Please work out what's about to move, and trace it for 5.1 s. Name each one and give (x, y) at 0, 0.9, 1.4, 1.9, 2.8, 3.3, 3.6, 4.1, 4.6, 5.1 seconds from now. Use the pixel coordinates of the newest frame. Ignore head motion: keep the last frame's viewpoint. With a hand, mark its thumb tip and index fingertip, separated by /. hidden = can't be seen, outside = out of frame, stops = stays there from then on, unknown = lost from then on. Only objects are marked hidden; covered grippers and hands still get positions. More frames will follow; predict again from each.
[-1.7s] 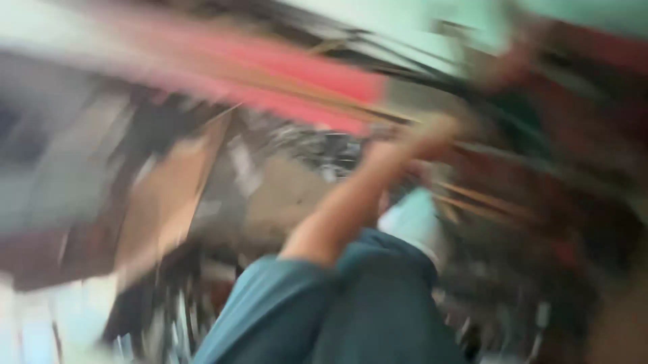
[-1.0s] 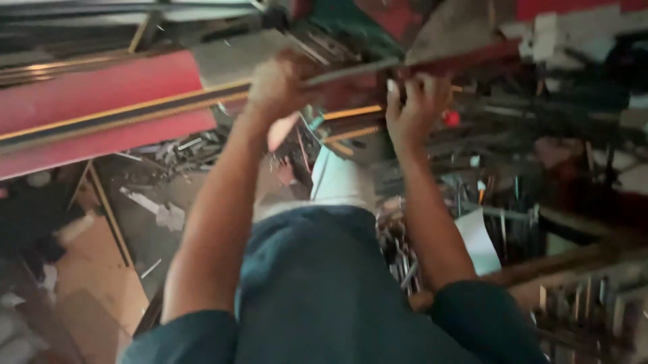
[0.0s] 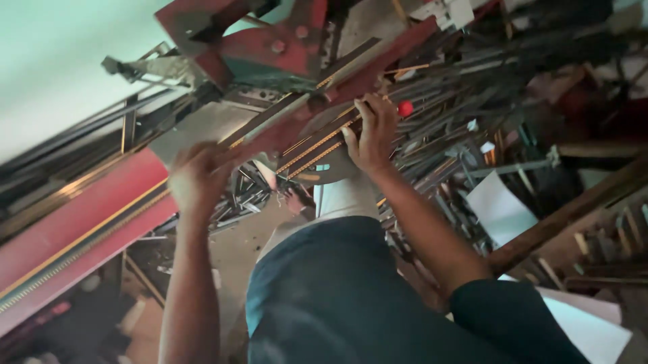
long black and gold moulding strip: (147, 202) (167, 192) (168, 189) (154, 197) (145, 190) (152, 189) (119, 213) (142, 197) (164, 189) (161, 194)
lever with red ball knob: (405, 108) (399, 131) (400, 136) (401, 104) (400, 102) (398, 101) (398, 101) (398, 101) (402, 121) (404, 132)
short black and gold moulding piece: hidden hidden hidden (372, 66) (343, 88) (309, 140) (306, 142) (320, 140) (327, 140) (327, 140)
left hand: (237, 161)/(229, 145) (261, 143)/(254, 130) (259, 145)/(254, 134) (257, 145)/(252, 133) (255, 132)/(245, 122) (250, 137)/(240, 120) (204, 176)/(193, 161) (233, 158)/(221, 143) (259, 138)/(250, 128) (264, 142)/(255, 133)
right hand: (343, 126)/(358, 100) (393, 119)/(395, 125) (393, 125)/(398, 135) (394, 93)/(390, 92) (365, 59)/(371, 62) (308, 129)/(313, 102) (311, 134)/(323, 102) (332, 122)/(348, 90) (377, 101)/(392, 80) (395, 125)/(402, 134)

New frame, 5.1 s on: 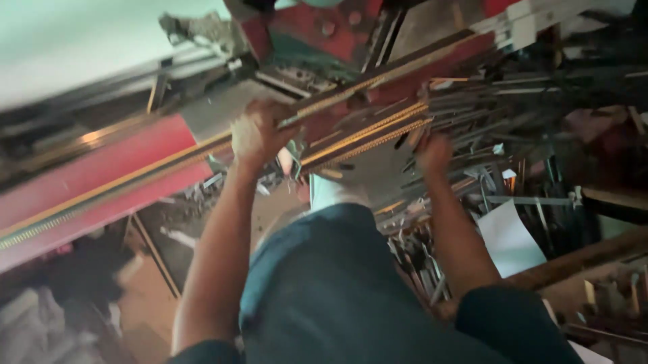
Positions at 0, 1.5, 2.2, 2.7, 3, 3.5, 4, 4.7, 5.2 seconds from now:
long black and gold moulding strip: (187, 159) (160, 185) (155, 181) (179, 173) (183, 169) (198, 161) (198, 167) (192, 177) (174, 188)
lever with red ball knob: (431, 142) (444, 124) (444, 124) (444, 124) (444, 124) (446, 123) (438, 142) (447, 119) (445, 131)
short black and gold moulding piece: hidden (478, 34) (360, 134) (364, 139) (360, 136) (370, 138) stops
short black and gold moulding piece: hidden hidden hidden hidden hidden hidden hidden (425, 71) (444, 57)
left hand: (297, 126)/(290, 116) (305, 137)/(297, 125) (255, 152)/(243, 136) (278, 144)/(271, 127) (277, 141)/(269, 128) (304, 131)/(295, 114) (304, 135)/(296, 122) (307, 136)/(302, 128) (309, 138)/(304, 124)
right hand: (423, 133)/(428, 142) (492, 24)/(481, 36) (388, 131)/(409, 109) (383, 138)/(409, 109) (385, 134)/(412, 105) (460, 116)/(462, 109) (431, 128)/(434, 141) (439, 103)/(440, 108) (446, 36)/(452, 29)

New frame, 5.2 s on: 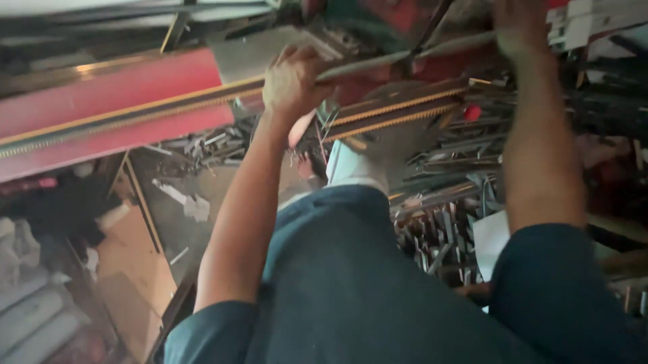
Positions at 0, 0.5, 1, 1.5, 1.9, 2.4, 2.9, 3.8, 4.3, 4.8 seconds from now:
long black and gold moulding strip: (172, 108) (173, 108) (172, 103) (212, 93) (228, 87) (216, 95) (221, 94) (218, 90) (205, 100) (178, 120)
lever with red ball knob: (472, 113) (472, 113) (472, 113) (472, 113) (472, 113) (467, 122) (457, 137) (472, 125) (475, 128) (479, 134)
short black and gold moulding piece: (491, 32) (385, 111) (392, 102) (393, 105) (394, 105) (402, 101) stops
short black and gold moulding piece: hidden hidden hidden hidden hidden hidden hidden (475, 47) (475, 47) (557, 33)
left hand: (332, 86)/(331, 69) (332, 89)/(331, 71) (301, 93)/(296, 75) (318, 90)/(314, 68) (334, 80)/(332, 63) (340, 84)/(336, 67) (339, 84)/(339, 70) (341, 86)/(341, 73) (345, 85)/(343, 70) (343, 95)/(341, 73)
right hand: (502, 7)/(510, 0) (406, 99)/(419, 96) (409, 110)/(439, 85) (406, 116)/(439, 87) (412, 113)/(446, 87) (465, 109)/(467, 109) (449, 122)/(450, 134) (463, 109)/(464, 117) (529, 69)/(530, 69) (479, 20)/(490, 15)

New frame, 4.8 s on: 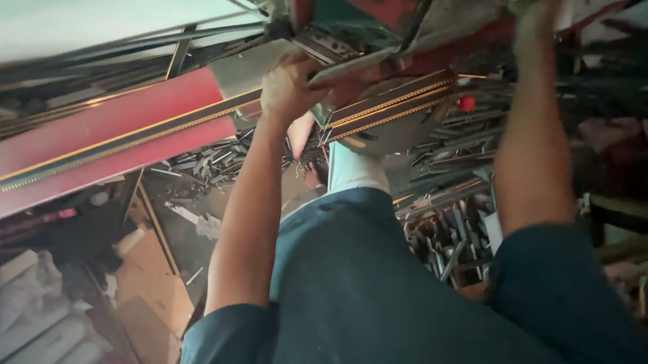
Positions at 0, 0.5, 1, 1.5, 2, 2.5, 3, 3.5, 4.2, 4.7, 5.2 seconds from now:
long black and gold moulding strip: (172, 125) (176, 122) (171, 128) (227, 104) (240, 101) (250, 99) (248, 99) (250, 100) (271, 95) (252, 103) (267, 89)
lever with red ball knob: (466, 103) (466, 103) (466, 103) (466, 103) (455, 118) (449, 128) (450, 120) (466, 88) (446, 75) stops
short black and gold moulding piece: (521, 8) (372, 141) (374, 136) (378, 135) (388, 128) (388, 115) stops
left hand: (327, 88)/(322, 67) (323, 88)/(319, 66) (271, 116)/(258, 93) (324, 89)/(318, 67) (322, 88)/(314, 77) (326, 89)/(325, 70) (322, 86)/(320, 74) (325, 90)/(319, 80) (347, 87)/(338, 50) (330, 86)/(311, 64) (336, 72)/(321, 59)
right hand: (446, 6)/(456, 1) (390, 122)/(401, 110) (376, 122)/(391, 95) (379, 127)/(397, 90) (411, 106)/(432, 77) (446, 111)/(446, 120) (454, 106)/(453, 117) (462, 76)/(459, 76) outside unknown

